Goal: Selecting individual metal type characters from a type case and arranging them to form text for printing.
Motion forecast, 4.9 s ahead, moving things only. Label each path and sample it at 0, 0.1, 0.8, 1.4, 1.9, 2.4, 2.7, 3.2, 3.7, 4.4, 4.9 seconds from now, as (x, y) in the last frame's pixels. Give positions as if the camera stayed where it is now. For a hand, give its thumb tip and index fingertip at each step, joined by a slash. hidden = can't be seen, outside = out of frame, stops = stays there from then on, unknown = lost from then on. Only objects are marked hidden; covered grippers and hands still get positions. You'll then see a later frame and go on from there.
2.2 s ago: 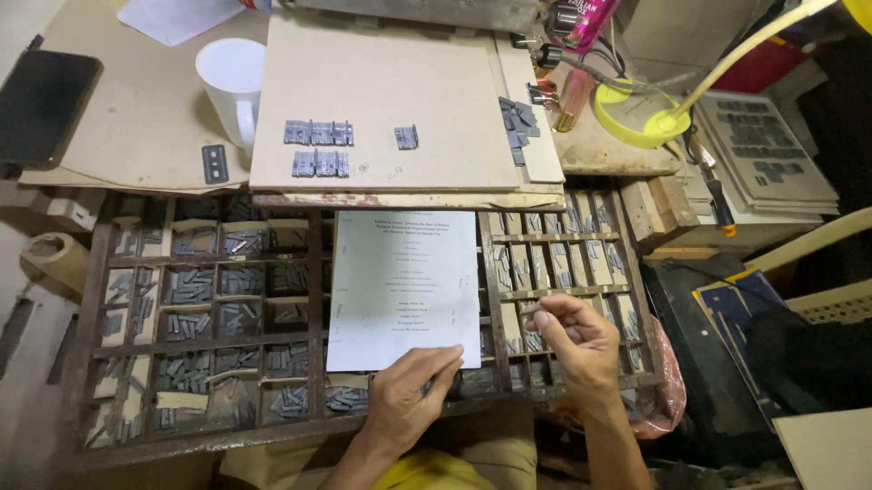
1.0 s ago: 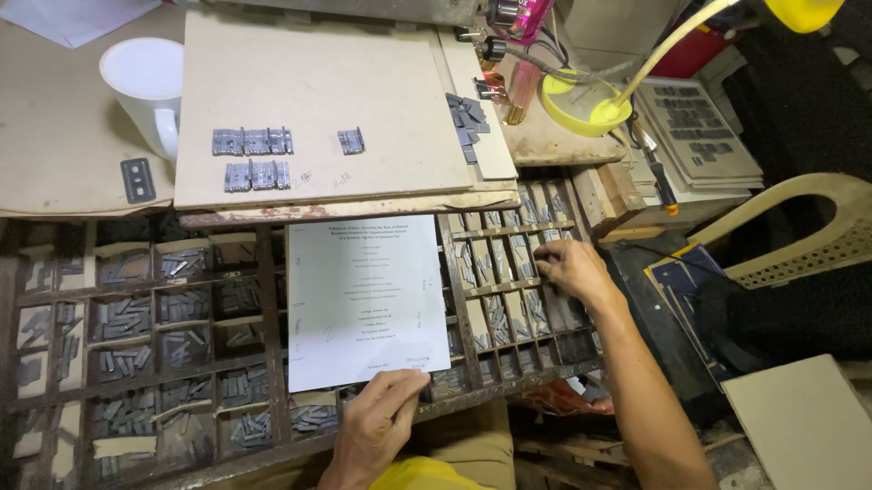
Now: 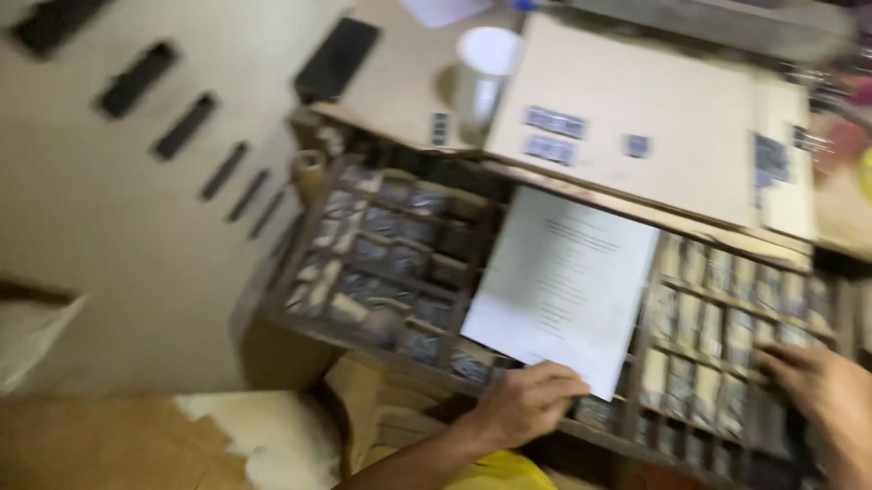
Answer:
small bunch of metal type pieces: hidden hidden hidden (618, 395) (607, 399) (597, 436) (584, 396) (553, 354) (582, 353) (582, 443) (546, 431)
left hand: (561, 392)/(588, 389) (565, 393)/(587, 386) (594, 401)/(600, 377) (607, 412)/(613, 377) (604, 415)/(607, 377) (595, 440)/(617, 406) (577, 407)/(591, 390) (554, 366)/(556, 346) (582, 363)/(590, 345) (566, 451)/(578, 437) (538, 437)/(552, 422)
right hand: (760, 357)/(764, 354) (765, 352)/(763, 348) (655, 395)/(652, 385) (640, 419)/(652, 397) (643, 424)/(633, 401) (612, 436)/(595, 436) (774, 438)/(764, 428) (767, 427)/(771, 412) (770, 432)/(775, 424) (591, 460)/(590, 448) (576, 409)/(581, 401)

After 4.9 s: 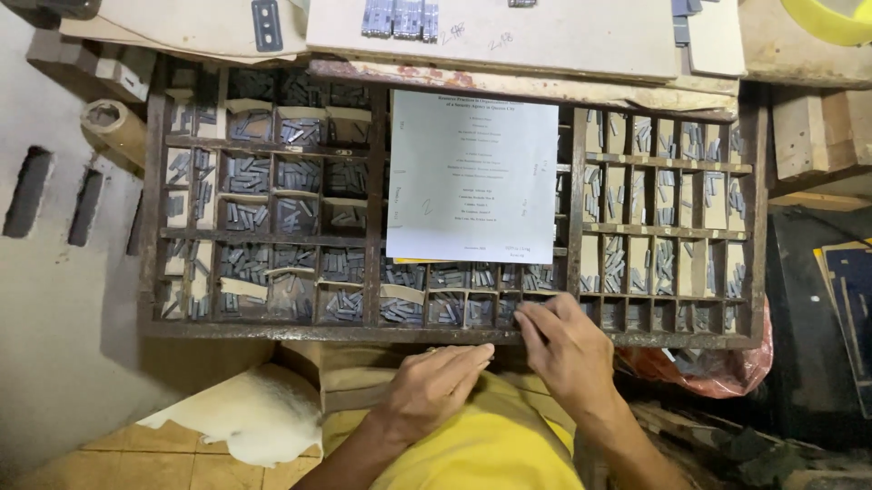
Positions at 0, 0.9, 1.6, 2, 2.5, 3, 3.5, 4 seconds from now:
small bunch of metal type pieces: (488, 357) (477, 344) (505, 366) (510, 372) (505, 363) (503, 359) stops
left hand: (482, 364)/(492, 347) (477, 354)/(477, 331) (493, 379)/(495, 354) (498, 375)/(504, 358) (504, 373)/(503, 343) (504, 370)/(503, 346) (498, 368)/(495, 329) (498, 369)/(494, 328)
right hand: (516, 320)/(520, 310) (533, 353)/(527, 340) (509, 373)/(510, 363) (514, 377)/(517, 364) (521, 374)/(523, 359) stops

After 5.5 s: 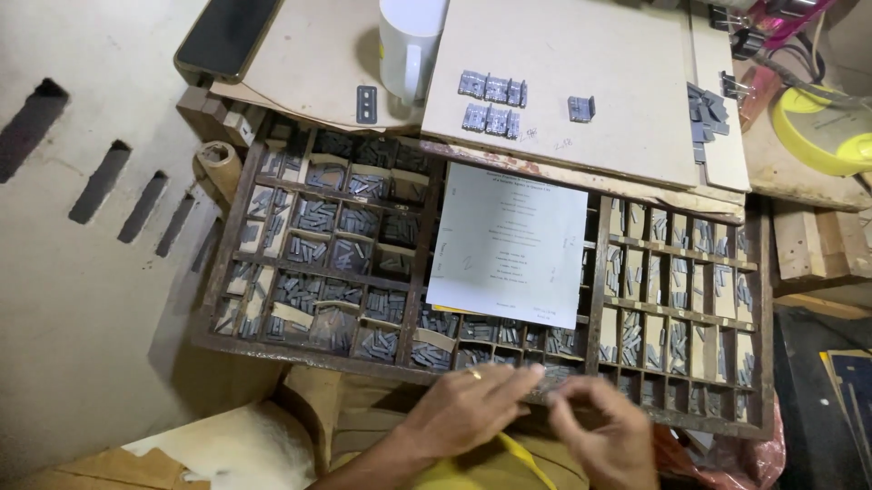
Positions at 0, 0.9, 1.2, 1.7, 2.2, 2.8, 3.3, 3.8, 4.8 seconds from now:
printed paper sheet: (508, 245) (508, 245) (508, 245) (508, 245) (508, 245) (508, 245) (506, 248) (523, 230) (531, 233)
small bunch of metal type pieces: (542, 391) (601, 107) stops
left hand: (526, 401)/(539, 371) (475, 369)/(460, 323) (475, 366)/(461, 326) unknown
right hand: (555, 407)/(551, 400) (606, 118)/(602, 129) (614, 122)/(605, 118) (774, 115)/(767, 101) (731, 138)/(730, 137) (626, 109)/(625, 105) (642, 260)/(637, 262) (513, 330)/(508, 313) (488, 312)/(485, 310)

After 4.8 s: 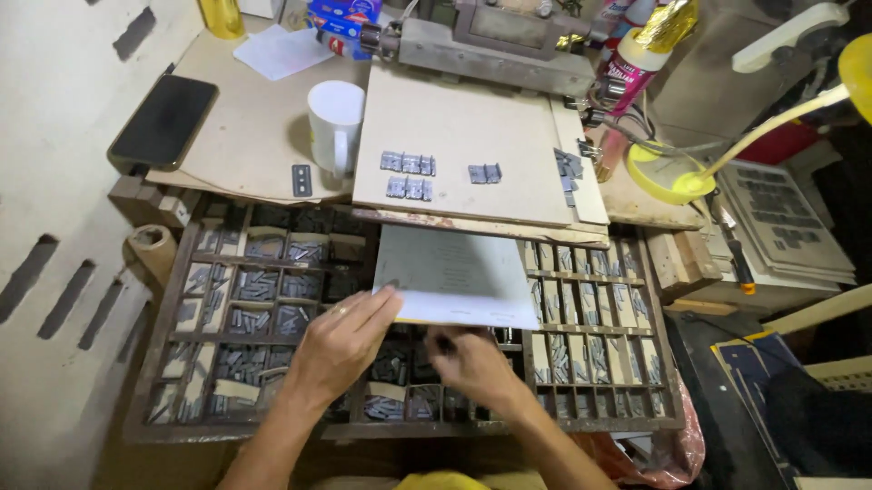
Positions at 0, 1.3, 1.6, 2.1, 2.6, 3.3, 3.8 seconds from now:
printed paper sheet: (454, 276) (439, 289) stops
block of set metal type: (478, 174) (478, 174) (478, 174) (478, 174) (457, 167) (394, 143) (403, 145)
left hand: (385, 317)/(398, 296) (447, 372)/(441, 338) (368, 375)/(370, 351) (372, 388)/(369, 361) (376, 384)/(372, 361) (379, 383)/(377, 360) (367, 387)/(365, 368)
right hand: (429, 354)/(427, 353) (535, 314)/(539, 300) (520, 182)/(527, 162) (507, 176)/(507, 163) (456, 163)/(481, 147) (385, 135)/(420, 142) (397, 131)/(419, 142)

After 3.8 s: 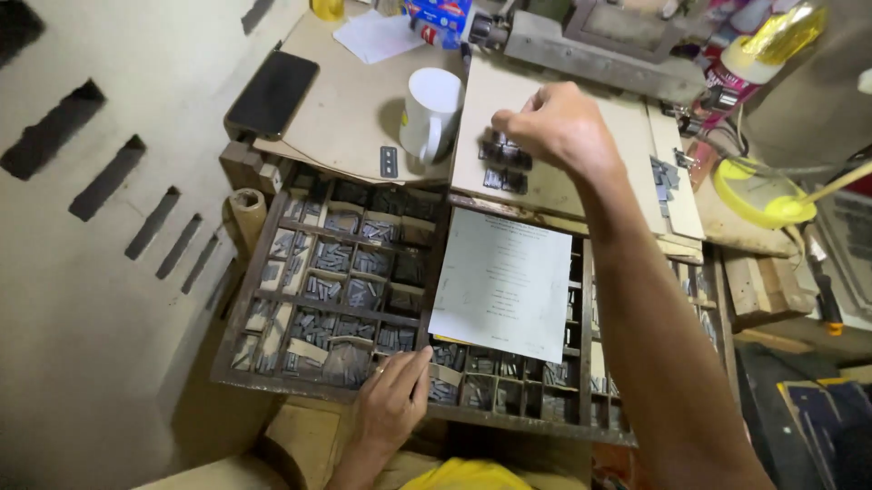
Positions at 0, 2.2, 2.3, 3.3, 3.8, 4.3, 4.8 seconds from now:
left hand: (426, 367)/(428, 350) (381, 384)/(387, 373) (386, 381)/(396, 367) (396, 370)/(390, 380) (398, 368)/(397, 345) (368, 379)/(380, 356) (385, 372)/(380, 358)
right hand: (498, 121)/(519, 134) (599, 374)/(609, 380) (598, 382)/(596, 379) (610, 390)/(601, 385) (673, 377)/(669, 368) unknown

